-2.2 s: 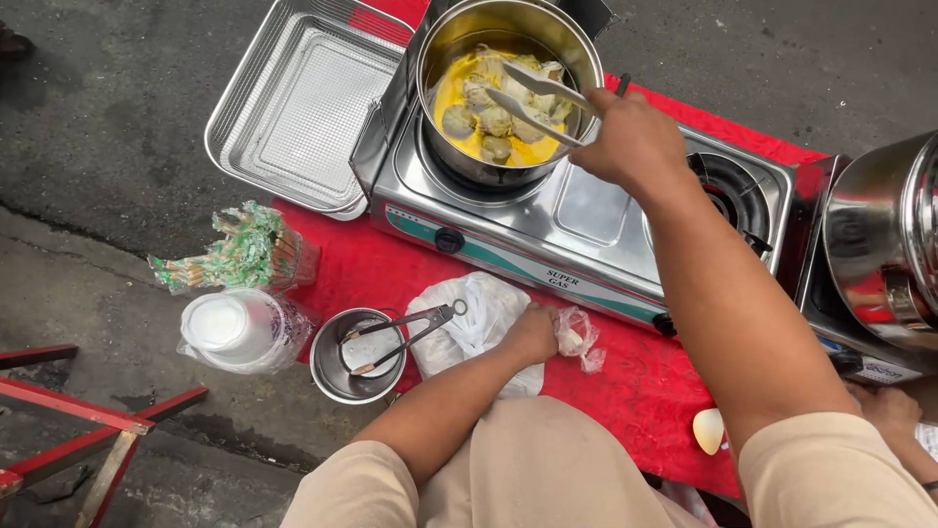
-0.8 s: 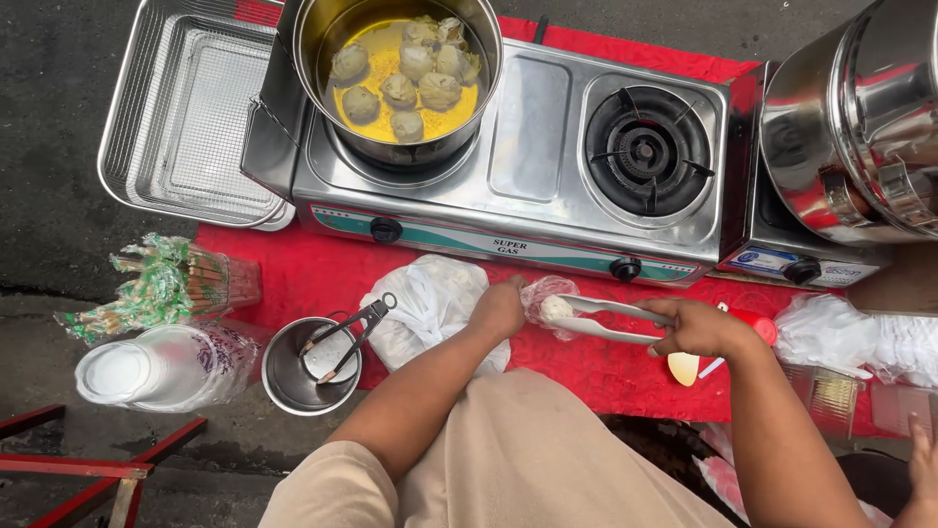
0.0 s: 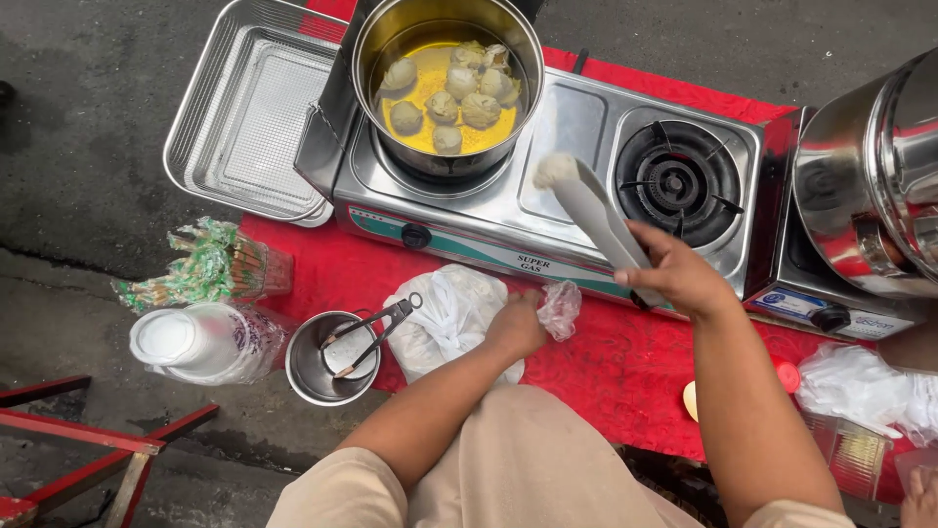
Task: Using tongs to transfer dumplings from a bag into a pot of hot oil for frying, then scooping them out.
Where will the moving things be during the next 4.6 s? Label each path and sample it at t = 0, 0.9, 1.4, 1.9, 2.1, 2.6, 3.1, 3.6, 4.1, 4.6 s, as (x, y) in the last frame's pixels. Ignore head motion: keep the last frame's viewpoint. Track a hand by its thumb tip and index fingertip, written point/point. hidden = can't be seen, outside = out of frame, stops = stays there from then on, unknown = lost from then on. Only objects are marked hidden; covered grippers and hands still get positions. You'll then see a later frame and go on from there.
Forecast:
white plastic tongs: (604, 227) (608, 194) (578, 223) (546, 255) (532, 269) (511, 354) (521, 339) (514, 349) stops
small clear plastic bag: (558, 309) (457, 380) outside outside hidden hidden hidden hidden hidden hidden
small steel cup: (333, 358) (333, 358) (333, 358) (333, 358) (333, 358) (335, 364) (339, 271) stops
dark metal tongs with ring: (374, 330) (374, 330) (374, 330) (374, 330) (374, 330) (384, 332) (392, 259) (384, 258) stops
left hand: (542, 327)/(540, 303) (465, 385)/(469, 378) outside outside outside/(303, 516) (340, 413)/(334, 406) (328, 313)/(327, 311) (450, 333)/(468, 316) (447, 341)/(446, 335) (435, 352)/(430, 346)
right hand: (617, 284)/(618, 226) (611, 249)/(620, 191) unknown

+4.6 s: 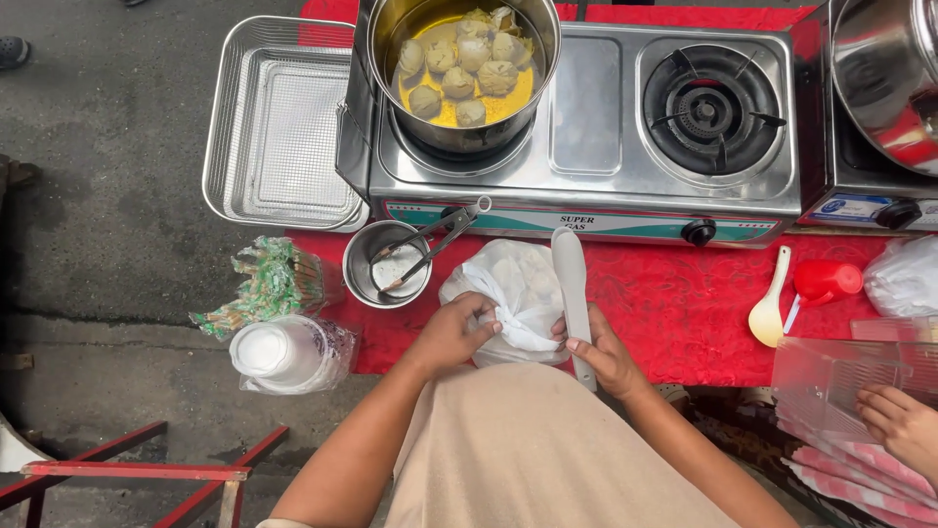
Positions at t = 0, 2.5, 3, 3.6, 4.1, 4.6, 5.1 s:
white plastic tongs: (573, 305) (610, 247) (548, 295) (588, 338) (553, 344) (568, 321) (528, 272)
white plastic bag of dumplings: (513, 299) (533, 293) (503, 312) (504, 303) (503, 306) (492, 320) (497, 312)
left hand: (498, 321)/(491, 317) (528, 309)/(522, 276) (514, 309)/(508, 297) (516, 351)/(507, 333) (523, 379)/(510, 353) (481, 352)/(459, 393) (494, 404)/(476, 407)
right hand: (571, 341)/(566, 318) (609, 293)/(581, 277) (562, 333)/(534, 299) (605, 383)/(569, 337) (576, 384)/(545, 364) (591, 358)/(559, 344) (539, 301)/(508, 286)

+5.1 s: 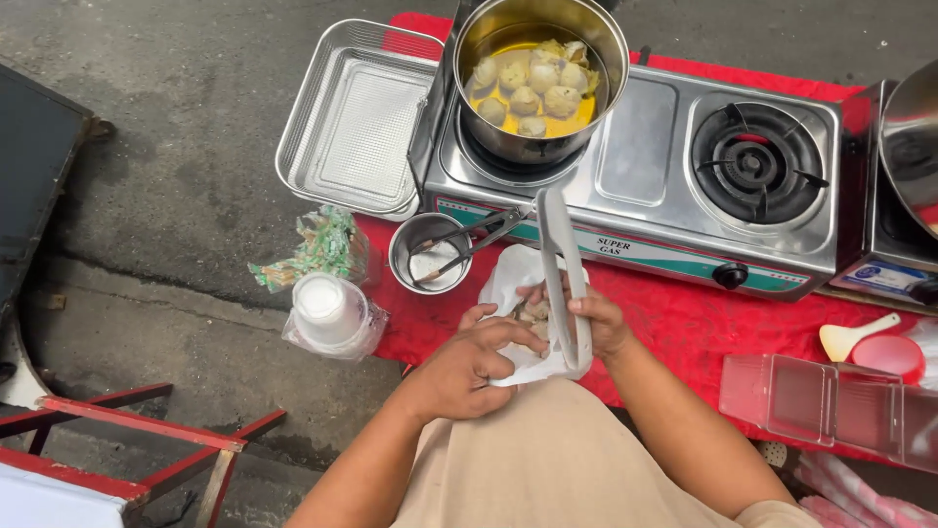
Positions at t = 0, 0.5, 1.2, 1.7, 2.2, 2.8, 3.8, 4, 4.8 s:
white plastic tongs: (564, 279) (724, 212) (757, 347) (603, 240) (585, 218) (589, 255) (595, 264) (603, 275) (581, 42)
white plastic bag of dumplings: (531, 311) (553, 307) (550, 311) (526, 301) (525, 297) (531, 296) (535, 302) (542, 299) (545, 288)
pale round dumpling: hidden hidden hidden hidden hidden hidden (539, 283) (554, 287) (520, 44)
left hand: (520, 390)/(500, 393) (501, 373)/(501, 364) (510, 412)/(477, 393) (503, 344)/(506, 311) (502, 353)/(505, 327) (518, 342)/(493, 258) (535, 327)/(507, 261) (534, 334)/(514, 279) (513, 348)/(512, 311)
right hand: (571, 307)/(543, 290) (673, 250)/(688, 214) (703, 418)/(679, 362) (599, 284)/(585, 242) (576, 261)/(568, 229) (594, 299)/(588, 261) (622, 279)/(594, 246) (640, 293)/(617, 249) (610, 81)/(634, 26)

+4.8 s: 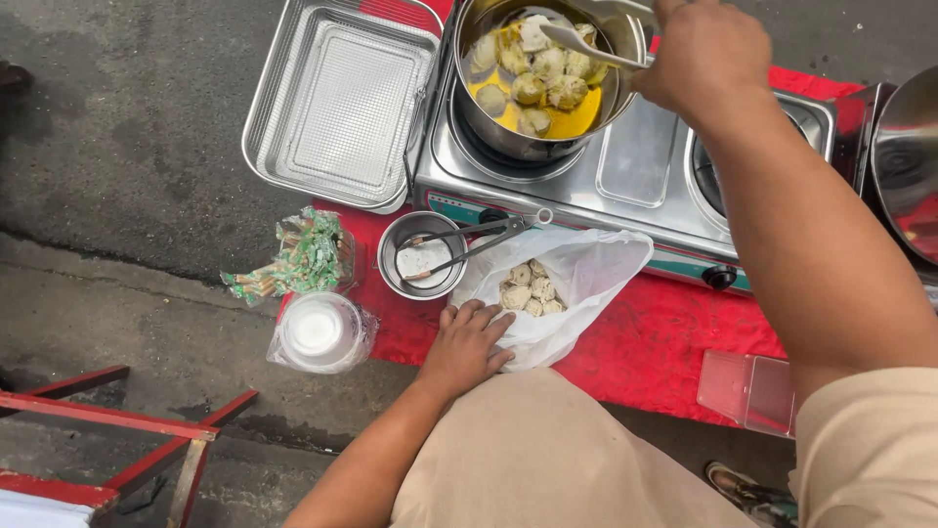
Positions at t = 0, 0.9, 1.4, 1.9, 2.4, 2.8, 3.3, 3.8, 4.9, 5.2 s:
white plastic tongs: (604, 37) (568, 286) (633, 268) (582, 34) (631, 125) (555, 285) (576, 281) (580, 59) (554, 280) (596, 263)
pale round dumpling: hidden hidden (554, 275) (538, 15) (504, 30) stops
pale round dumpling: hidden hidden hidden hidden hidden hidden (517, 275) (536, 42) (531, 59) (531, 59)
left hand: (511, 354)/(510, 316) (478, 345)/(492, 342) (474, 348)/(499, 336) (475, 351)/(496, 337) (471, 348)/(490, 336) (477, 330)/(497, 321) (469, 342)/(494, 323) (480, 345)/(492, 332) stops
right hand: (633, 84)/(663, 24) (586, 295)/(565, 270) (690, 295)/(657, 241) (617, 76)/(625, 21) (664, 183)/(692, 106) (578, 319)/(582, 273) (616, 308)/(604, 251) (608, 96)/(623, 45) (579, 288)/(570, 263) (638, 289)/(625, 237)

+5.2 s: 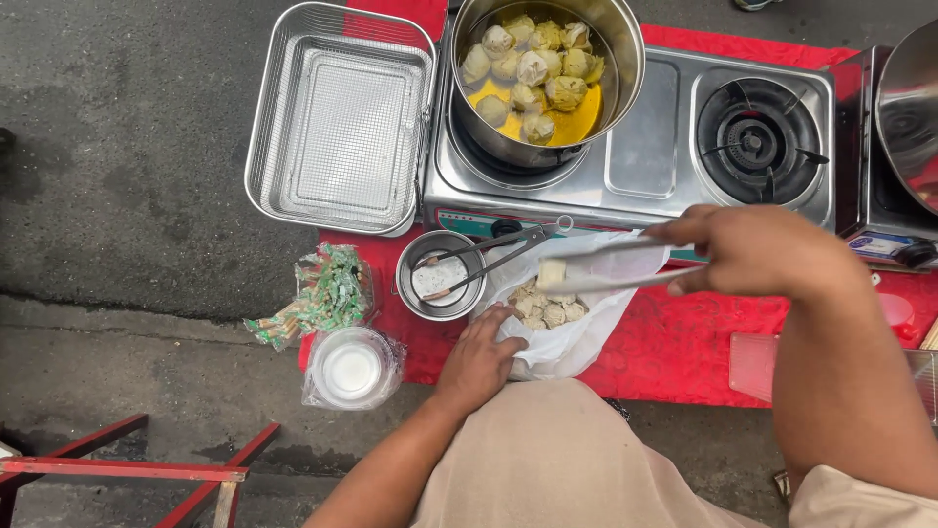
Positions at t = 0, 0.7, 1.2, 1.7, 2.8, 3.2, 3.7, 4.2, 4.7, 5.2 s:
white plastic tongs: (623, 267) (574, 50) (563, 45) (617, 17) (644, 270) (604, 288) (588, 293) (627, 337) (643, 338) (622, 334)
white plastic bag of dumplings: (560, 305) (565, 303) (564, 302) (561, 302) (564, 308) (577, 300) (572, 301) (600, 325) (589, 332) (575, 320)
pale round dumpling: (551, 273) (536, 71) stops
left hand: (509, 355)/(522, 347) (500, 358)/(513, 348) (506, 358)/(517, 351) (503, 357)/(513, 350) (527, 366)/(540, 364) (563, 359)/(548, 333) (532, 274)/(528, 266) (555, 328)/(558, 293) (549, 294)/(535, 288) (541, 270)/(527, 271)
right hand: (671, 290)/(649, 237) (590, 87)/(615, 46) (594, 80)/(602, 24) (648, 60)/(668, 2) (657, 303)/(670, 262) (626, 319)/(629, 272) (611, 320)/(612, 278) (664, 372)/(650, 324) (677, 372)/(663, 326) (655, 368)/(643, 316)

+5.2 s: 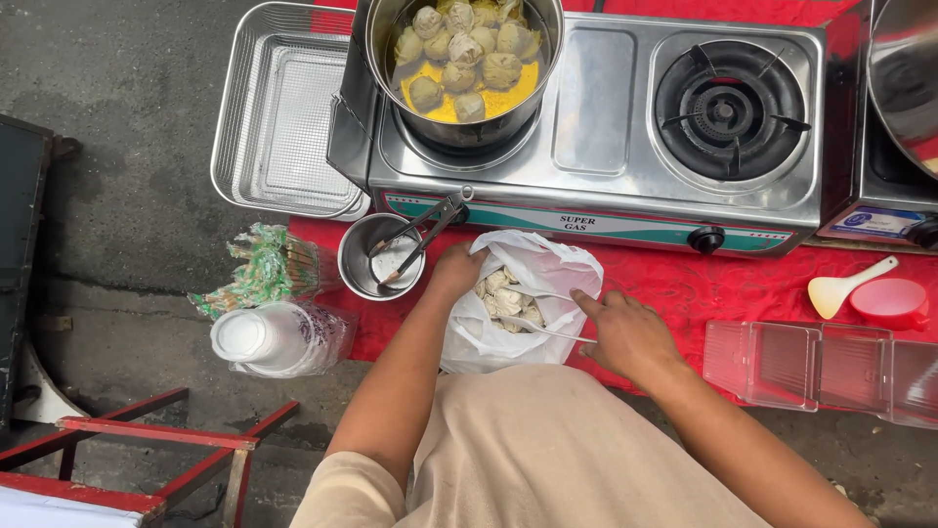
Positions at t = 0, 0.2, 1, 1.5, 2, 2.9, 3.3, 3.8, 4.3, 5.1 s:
white plastic tongs: (554, 315) (557, 314) (534, 74) (532, 310) (527, 302) (551, 102) (610, 185) (577, 210) (525, 296) (523, 301)
white plastic bag of dumplings: (520, 302) (514, 305) (509, 301) (502, 300) (502, 304) (507, 297) (492, 297) (492, 297) (508, 294) (515, 297)
dark metal tongs with ring: (421, 233) (421, 233) (421, 233) (421, 233) (421, 233) (421, 233) (424, 192) (324, 231) (332, 234) (332, 234)
pale round dumpling: (507, 302) (510, 306) (489, 74) (489, 74) (489, 74) hidden hidden hidden hidden hidden
pale round dumpling: hidden hidden hidden (485, 300) (485, 298) (471, 86) stops
left hand: (486, 251)/(480, 253) (483, 253)/(478, 255) (470, 271)/(470, 258) (472, 262)/(474, 269) (469, 266)/(471, 266) (478, 284)/(453, 250) (422, 204)/(422, 171) (316, 212)/(240, 205) (474, 286)/(473, 233) (480, 284)/(489, 255)
right hand: (584, 350)/(578, 297) (593, 347)/(585, 300) (549, 128)/(577, 55) (567, 344)/(568, 295) (562, 325)/(559, 284) (558, 169)/(589, 112) (602, 242)/(632, 201) (581, 270)/(596, 219) (554, 333)/(554, 281) (560, 339)/(559, 287)

